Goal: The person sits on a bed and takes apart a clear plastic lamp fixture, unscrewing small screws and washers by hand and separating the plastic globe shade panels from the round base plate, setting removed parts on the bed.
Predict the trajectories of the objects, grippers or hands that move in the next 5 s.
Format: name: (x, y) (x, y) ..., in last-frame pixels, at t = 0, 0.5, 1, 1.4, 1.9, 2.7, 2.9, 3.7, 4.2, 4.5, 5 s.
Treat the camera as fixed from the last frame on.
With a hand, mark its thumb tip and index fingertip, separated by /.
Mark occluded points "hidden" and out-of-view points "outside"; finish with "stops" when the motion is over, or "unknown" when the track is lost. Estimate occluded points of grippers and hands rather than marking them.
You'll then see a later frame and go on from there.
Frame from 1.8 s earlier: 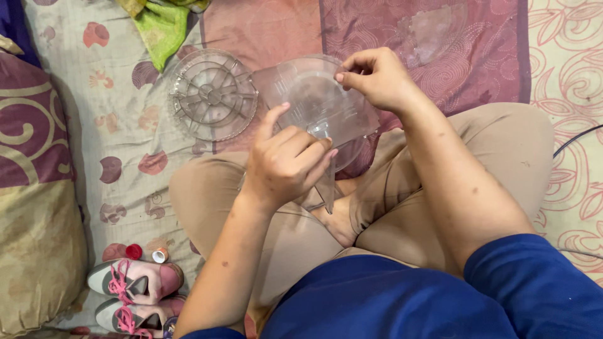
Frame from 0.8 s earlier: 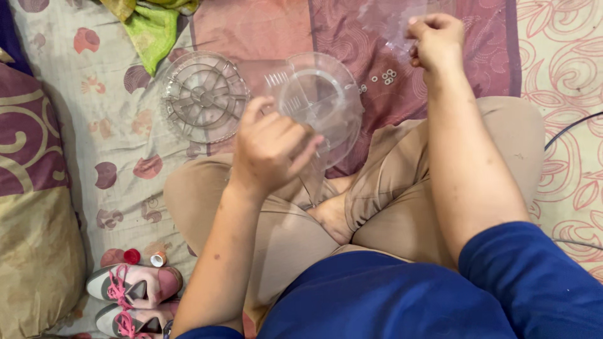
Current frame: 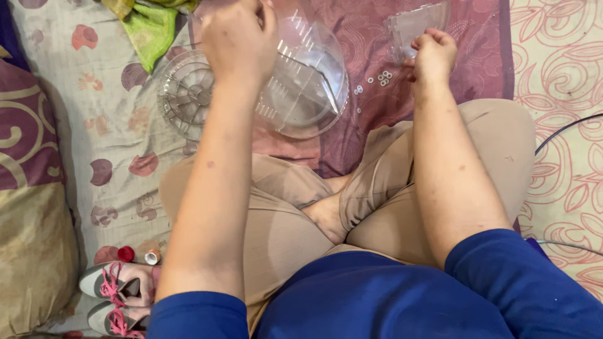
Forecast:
clear plastic round base with upright divider panels: (297, 80) (284, 72) (291, 67) (293, 68) (295, 86) (301, 95) stops
left hand: (270, 0)/(263, 18) (224, 7)/(218, 41) (273, 2)/outside (286, 39)/(279, 27) (287, 53)/(276, 46) (323, 41)/(315, 51) (329, 50)/(323, 57) (325, 36)/(315, 48) (316, 35)/(306, 34) (316, 33)/(303, 42) (318, 36)/(306, 43)
right hand: (420, 40)/(428, 29) (353, 96)/(349, 87) (367, 91)/(365, 86) (354, 129)/(350, 126) (336, 75)/(329, 74) (321, 73)/(319, 77) (326, 69)/(323, 82) (318, 89)/(315, 94) (367, 85)/(372, 87) (304, 92)/(307, 93) (305, 88)/(302, 94)

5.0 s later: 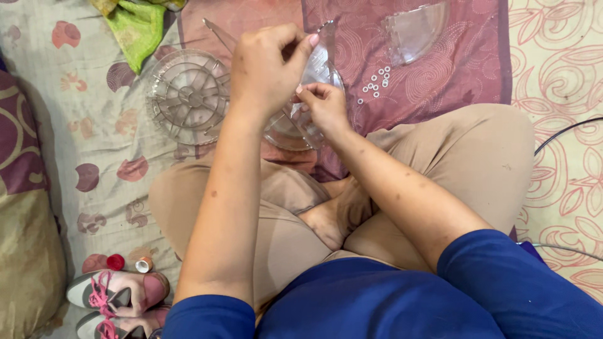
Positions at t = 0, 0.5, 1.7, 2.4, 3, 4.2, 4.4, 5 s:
clear plastic quarter-circle panel: hidden hidden hidden hidden (309, 63) (308, 63) (304, 42) (418, 27)
left hand: (314, 36)/(301, 44) (315, 37)/(304, 44) (308, 38)/(296, 44) (281, 65)/(221, 15) (277, 73)/(255, 28) (281, 95)/(267, 66) (278, 98)/(268, 69) (259, 96)/(234, 60)
right hand: (299, 88)/(297, 94) (301, 81)/(297, 95) (326, 97)/(329, 94) (373, 50)/(372, 29) (335, 64)/(336, 51) (325, 60)/(323, 57) (331, 43)/(329, 39) (418, 37)/(431, 40)

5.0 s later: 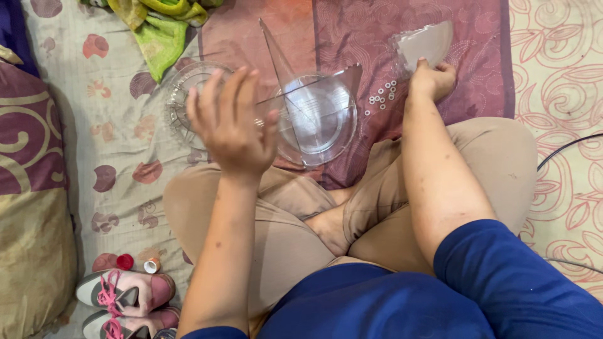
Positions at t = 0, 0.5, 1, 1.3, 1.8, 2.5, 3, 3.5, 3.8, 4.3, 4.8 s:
clear plastic round base with upright divider panels: (309, 111) (310, 110) (314, 109) (312, 110) (305, 106) (294, 59) (286, 32) (307, 43) (312, 68) (341, 68) (370, 71)
left hand: (271, 105)/(250, 71) (322, 171)/(271, 152) (320, 161)/(321, 157) (319, 159)/(317, 156) (318, 149)/(301, 131) (260, 111)/(246, 94) (225, 53)/(218, 32) (265, 106)/(255, 92) (285, 133)/(252, 115) (337, 135)/(254, 92) (377, 149)/(307, 100)
right hand: (424, 54)/(437, 58) (422, 49)/(433, 35) (371, 113)/(361, 107) (362, 139)/(343, 125) (349, 123)/(339, 107) (366, 58)/(355, 49) outside/(374, 2) (397, 41)/(372, 40) (388, 66)/(372, 63) (390, 117)/(404, 83) (428, 112)/(434, 101)

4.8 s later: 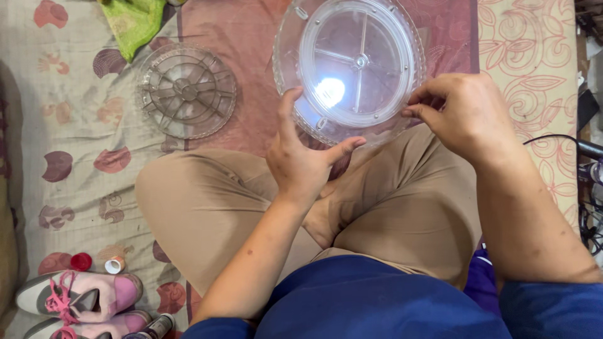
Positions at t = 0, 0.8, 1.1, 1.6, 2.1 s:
clear plastic round base with upright divider panels: (356, 66) (329, 73) (322, 71) (308, 76) (301, 92)
left hand: (363, 141)/(296, 89) (354, 147)/(291, 119) (351, 148)/(284, 115) (334, 144)/(261, 85) (366, 161)/(334, 87)
right hand: (409, 109)/(414, 99) (397, 86)/(405, 90) (389, 83)/(398, 82) (375, 98)/(380, 98) (376, 138)/(373, 114)

